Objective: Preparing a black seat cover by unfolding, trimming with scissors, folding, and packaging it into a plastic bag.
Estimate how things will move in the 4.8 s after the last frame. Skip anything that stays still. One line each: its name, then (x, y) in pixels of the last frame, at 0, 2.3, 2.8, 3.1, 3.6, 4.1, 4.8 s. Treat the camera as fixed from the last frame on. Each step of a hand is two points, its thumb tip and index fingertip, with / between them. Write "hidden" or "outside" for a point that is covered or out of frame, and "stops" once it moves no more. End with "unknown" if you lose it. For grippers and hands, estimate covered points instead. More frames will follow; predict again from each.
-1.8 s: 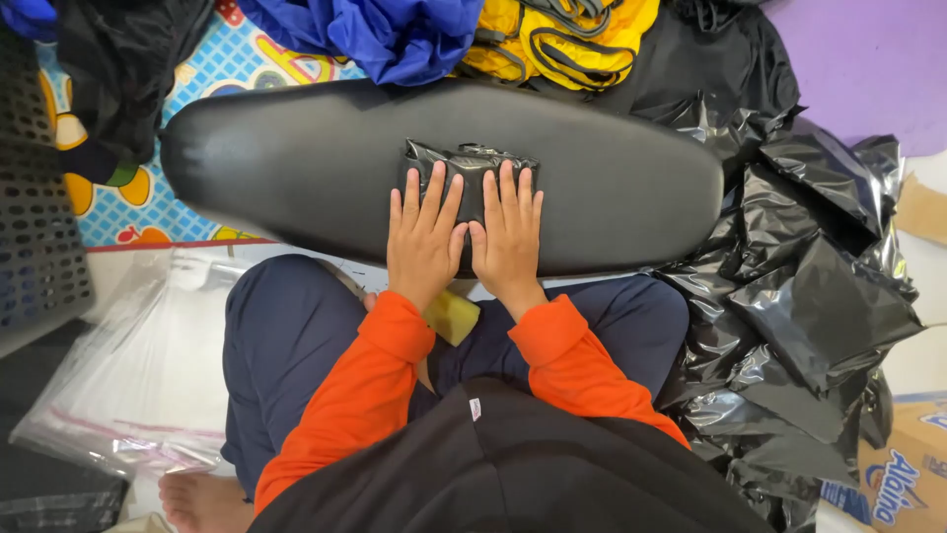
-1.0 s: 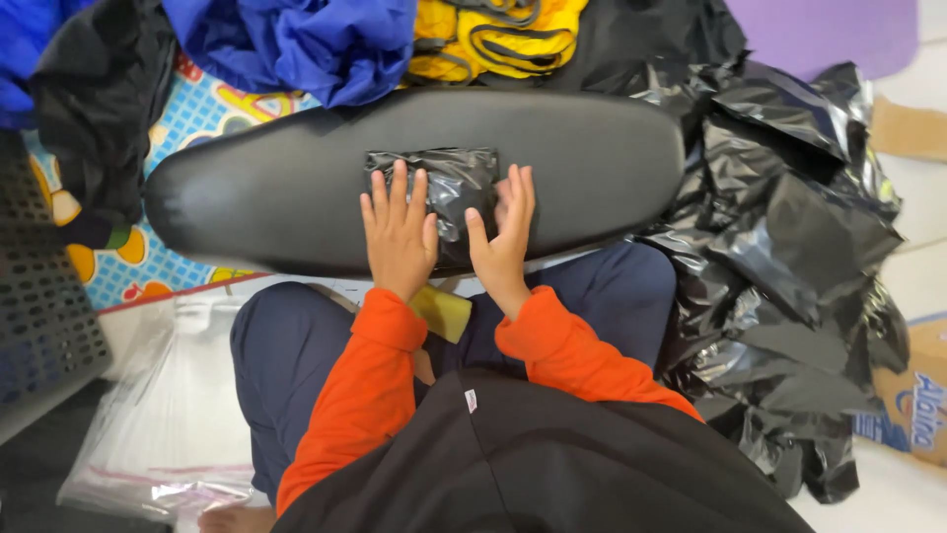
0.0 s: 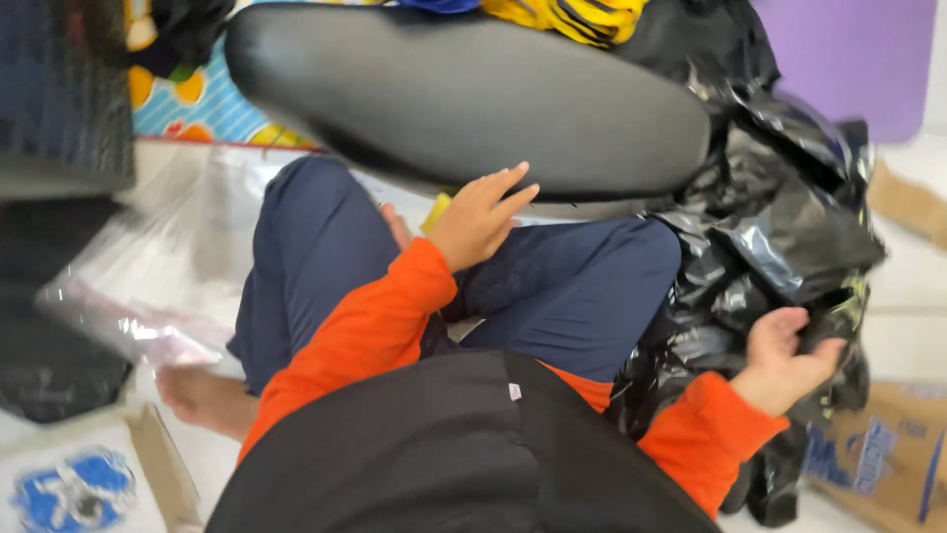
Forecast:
black fabric seat cover: (178, 33) (385, 67) (331, 128) (441, 137) (500, 198) (502, 232) (524, 292)
left hand: (513, 222)/(532, 189) (336, 89)/(292, 70) (384, 122)/(343, 98) (389, 186)/(362, 155) (388, 217)/(368, 209) (544, 338)/(557, 294) (429, 292)/(425, 302)

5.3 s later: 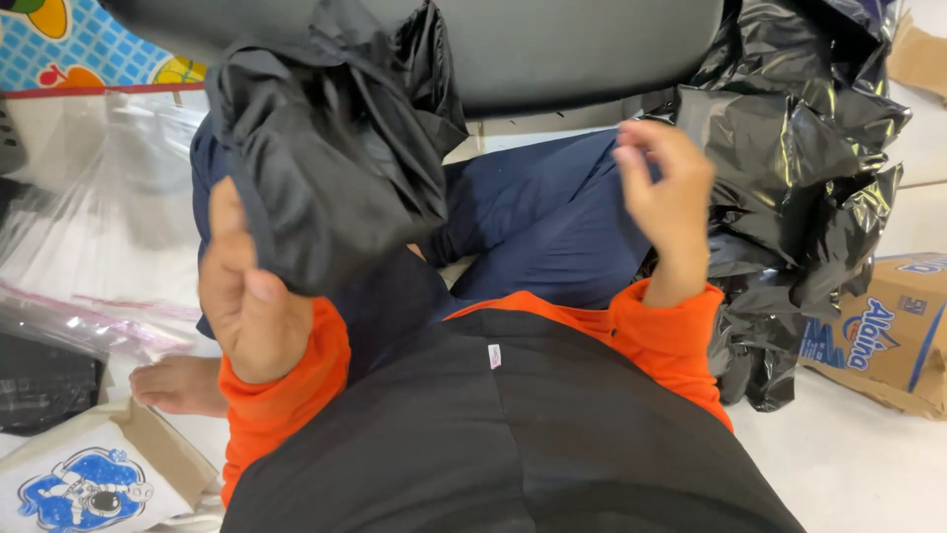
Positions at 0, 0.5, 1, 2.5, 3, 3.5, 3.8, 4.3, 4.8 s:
black fabric seat cover: (337, 148) (504, 215) (491, 196) (470, 182) (471, 188) (466, 189) (475, 216) stops
black-handled scissors: hidden hidden hidden (578, 193) (585, 176) (580, 187) (573, 174) (621, 228) (573, 310)
left hand: (277, 285)/(285, 286) (541, 318)/(522, 336) (526, 271)/(514, 294) (417, 205)/(404, 215) (490, 233)/(491, 202) (505, 270)/(505, 223) (503, 299)/(518, 289) (506, 314)/(504, 294) (503, 307)/(503, 306)
right hand: (627, 151)/(629, 127) (622, 164)/(624, 144) (640, 256)/(632, 247) (632, 199)/(612, 183) (557, 244)/(590, 237) (542, 240)/(583, 257) (548, 253)/(589, 245) (616, 253)/(630, 260) (544, 343)/(592, 288)

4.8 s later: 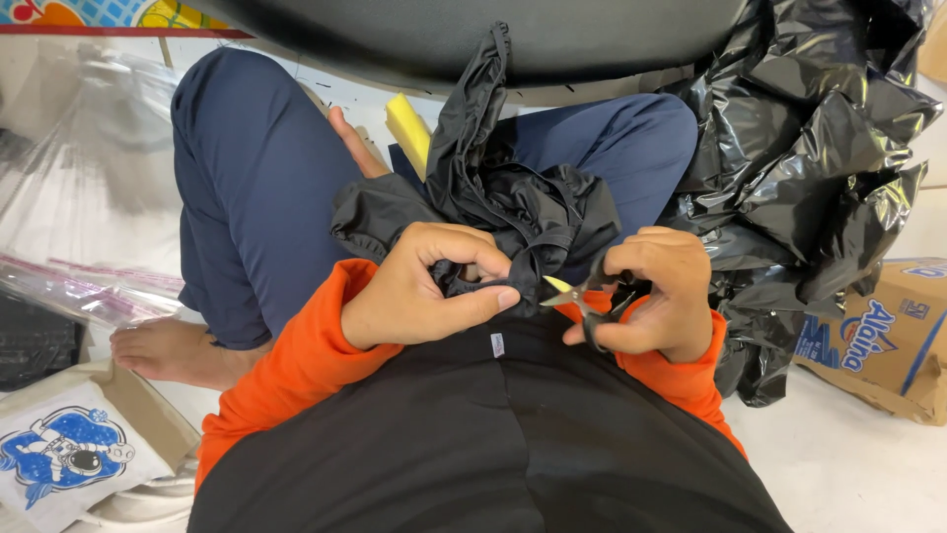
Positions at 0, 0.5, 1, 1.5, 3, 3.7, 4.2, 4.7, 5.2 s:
black fabric seat cover: (491, 200) (491, 198) (487, 198) (485, 198) (470, 190) (478, 191) stops
black-handled scissors: (586, 299) (571, 288) (566, 283) (560, 277) (568, 281) (570, 282) (571, 285) (577, 302) (578, 302)
left hand: (514, 293)/(513, 291) (514, 293)/(514, 294) (510, 287)/(508, 289) (509, 283)/(506, 290) (515, 241)/(508, 249) (518, 251)/(514, 258) (524, 257)/(518, 262) (531, 278)/(517, 291) (512, 286)/(510, 278)
right hand: (553, 331)/(607, 276) (556, 300)/(596, 260) (547, 293)/(593, 258) (561, 272)/(590, 260) (577, 280)/(610, 271) (579, 285)/(606, 271) (578, 286)/(603, 271) (581, 299)/(608, 288) (579, 315)/(616, 295)

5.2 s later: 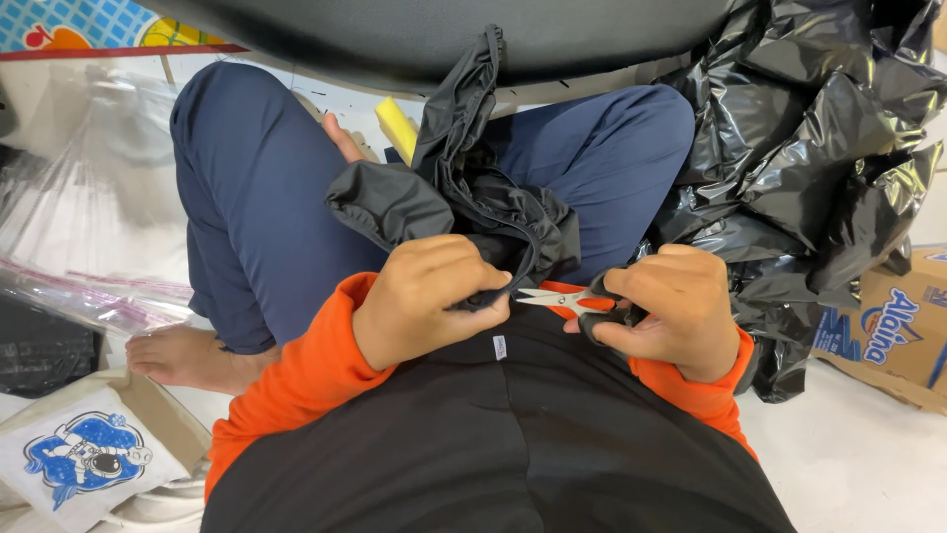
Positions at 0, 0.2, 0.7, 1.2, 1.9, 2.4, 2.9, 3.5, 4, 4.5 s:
black fabric seat cover: (465, 200) (467, 200) (469, 200) (467, 199) (466, 198) (466, 197) (481, 202) stops
black-handled scissors: (574, 302) (569, 312) (565, 291) (561, 282) (559, 281) (582, 265) (631, 199) (665, 239) (590, 328) (590, 319)
left hand: (505, 287)/(502, 280) (507, 278)/(499, 281) (503, 291)/(503, 287) (508, 278)/(502, 278) (504, 275)/(502, 273) (499, 263)/(507, 267) (514, 269)/(523, 284) (503, 282)/(514, 273) (497, 275)/(517, 272) (495, 265)/(512, 279)
right hand: (576, 315)/(612, 294) (571, 311)/(596, 297) (570, 300)/(595, 279) (575, 288)/(598, 271) (566, 281)/(588, 277) (533, 284)/(576, 213) (592, 230)/(591, 194) (659, 289)/(614, 231) (614, 381)/(557, 343) (627, 369)/(559, 344)

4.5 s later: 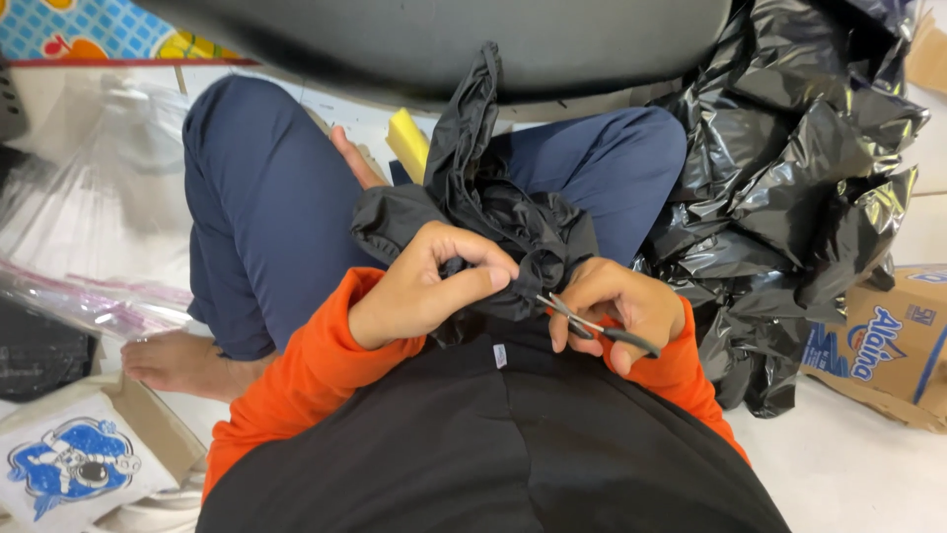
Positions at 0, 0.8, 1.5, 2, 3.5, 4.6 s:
black fabric seat cover: (482, 207) (484, 209) (473, 210) (472, 209) (551, 188) (488, 216)
black-handled scissors: (589, 326) (586, 330) (579, 327) (574, 325) (718, 267) (662, 259)
left hand: (497, 272)/(514, 286) (510, 283)/(526, 307) (508, 275)/(527, 296) (508, 272)/(527, 289) (519, 357)/(513, 301) (518, 278)/(509, 287)
right hand: (626, 374)/(559, 350) (618, 371)/(558, 350) (587, 369)/(561, 344) (584, 369)/(560, 345) (644, 266)/(695, 235) (587, 283)/(620, 248)

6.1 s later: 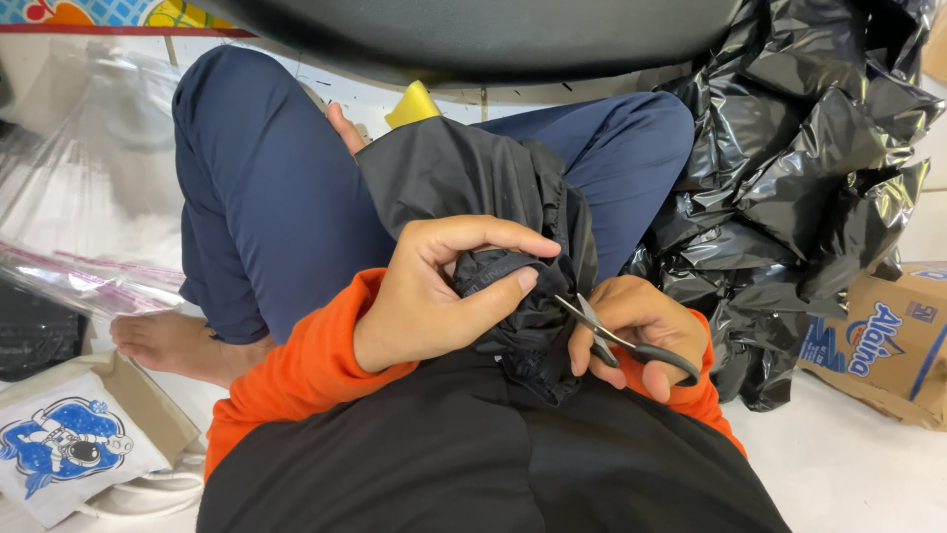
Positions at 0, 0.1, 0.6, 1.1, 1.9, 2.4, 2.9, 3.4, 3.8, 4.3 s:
black-handled scissors: (610, 336) (607, 333) (604, 328) (597, 323) (591, 323) (589, 322) (663, 307) (616, 301) (665, 272) (663, 249)
left hand: (520, 283)/(545, 254) (521, 283)/(543, 260) (530, 286)/(555, 261) (528, 285)/(554, 262) (524, 290)/(553, 265) (524, 286)/(552, 261) (518, 261)/(544, 236) (517, 261)/(549, 225) (520, 255)/(554, 232) (560, 290)/(567, 256)
right hand: (665, 393)/(587, 372) (663, 392)/(585, 372) (654, 382)/(578, 363) (631, 380)/(571, 353) (603, 375)/(576, 353) (610, 380)/(579, 354) (566, 304)/(626, 260) (555, 286)/(586, 243) (586, 274)/(628, 241) (585, 286)/(612, 236)

